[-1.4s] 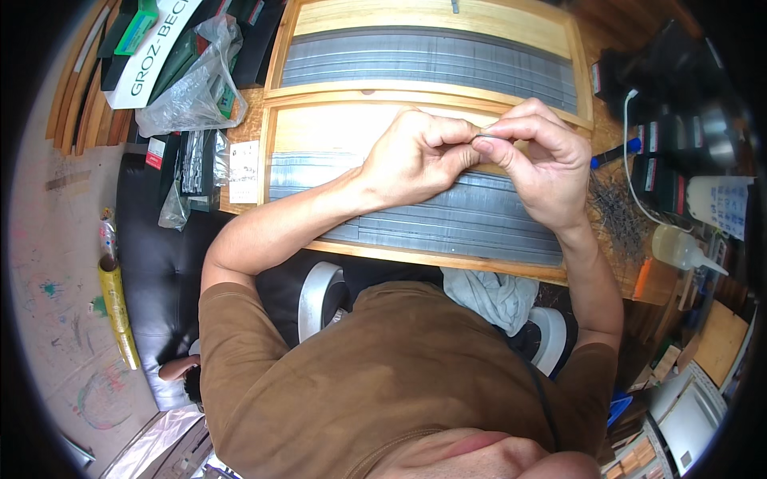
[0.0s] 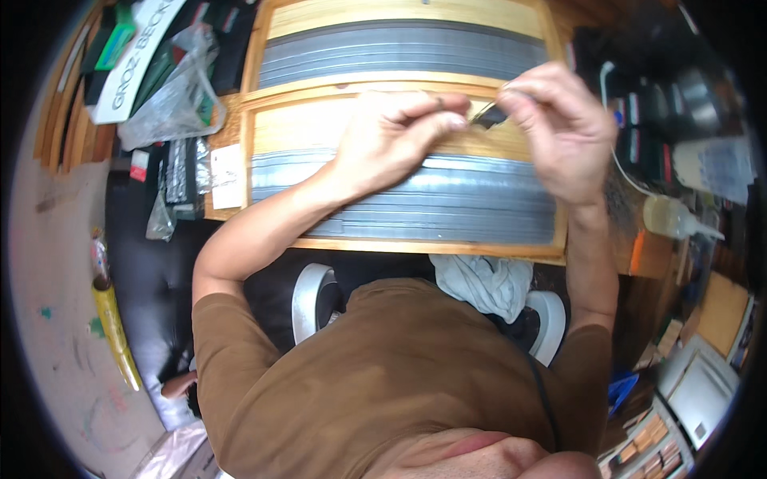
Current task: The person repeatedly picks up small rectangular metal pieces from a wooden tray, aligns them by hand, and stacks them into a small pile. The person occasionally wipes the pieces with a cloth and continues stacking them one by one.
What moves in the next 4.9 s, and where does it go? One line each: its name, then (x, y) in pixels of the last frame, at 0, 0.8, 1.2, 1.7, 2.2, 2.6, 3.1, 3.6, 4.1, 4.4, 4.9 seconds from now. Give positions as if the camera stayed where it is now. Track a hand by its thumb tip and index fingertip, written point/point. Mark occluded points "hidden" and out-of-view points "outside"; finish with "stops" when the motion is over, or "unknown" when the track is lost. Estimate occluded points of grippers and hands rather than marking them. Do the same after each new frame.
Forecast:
left hand: (457, 125)/(465, 108) (461, 134)/(466, 128) (460, 134)/(462, 139) (464, 131)/(469, 132) (459, 137)/(466, 131) (460, 139)/(464, 138) (464, 136)/(469, 137) (460, 136)/(469, 136) (463, 133)/(471, 128) (458, 126)/(466, 114) (459, 130)/(467, 119)
right hand: (511, 100)/(506, 94) (455, 119)/(449, 109) (449, 125)/(446, 111) (451, 120)/(447, 106) (449, 128)/(447, 113) (450, 131)/(448, 115) (453, 128)/(454, 116) (457, 123)/(457, 113) (460, 115)/(457, 111) (505, 102)/(500, 98) (514, 117)/(509, 114)

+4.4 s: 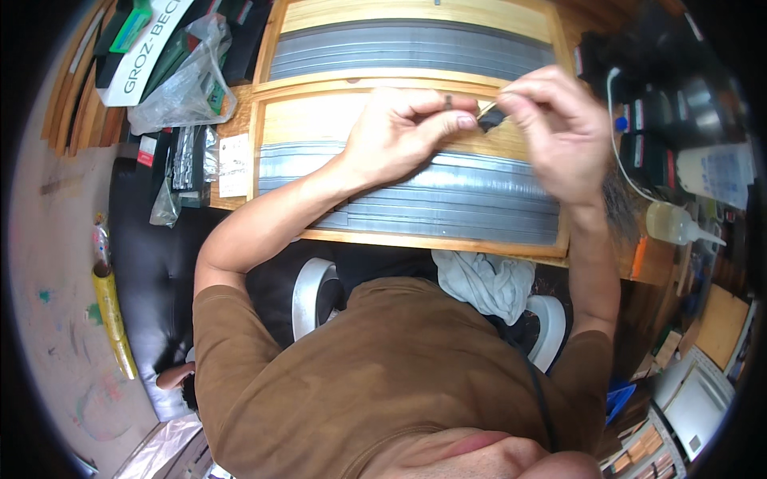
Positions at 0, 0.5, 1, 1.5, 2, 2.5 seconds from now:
left hand: (465, 124)/(473, 113) (466, 128)/(474, 117) (464, 133)/(478, 122) (469, 135)/(476, 130) (471, 131)/(476, 130) (473, 140)/(483, 126)
right hand: (512, 101)/(506, 97) (520, 116)/(515, 113) (460, 120)/(457, 108) (462, 117)/(467, 105) (457, 124)/(453, 106) (458, 119)/(456, 110)

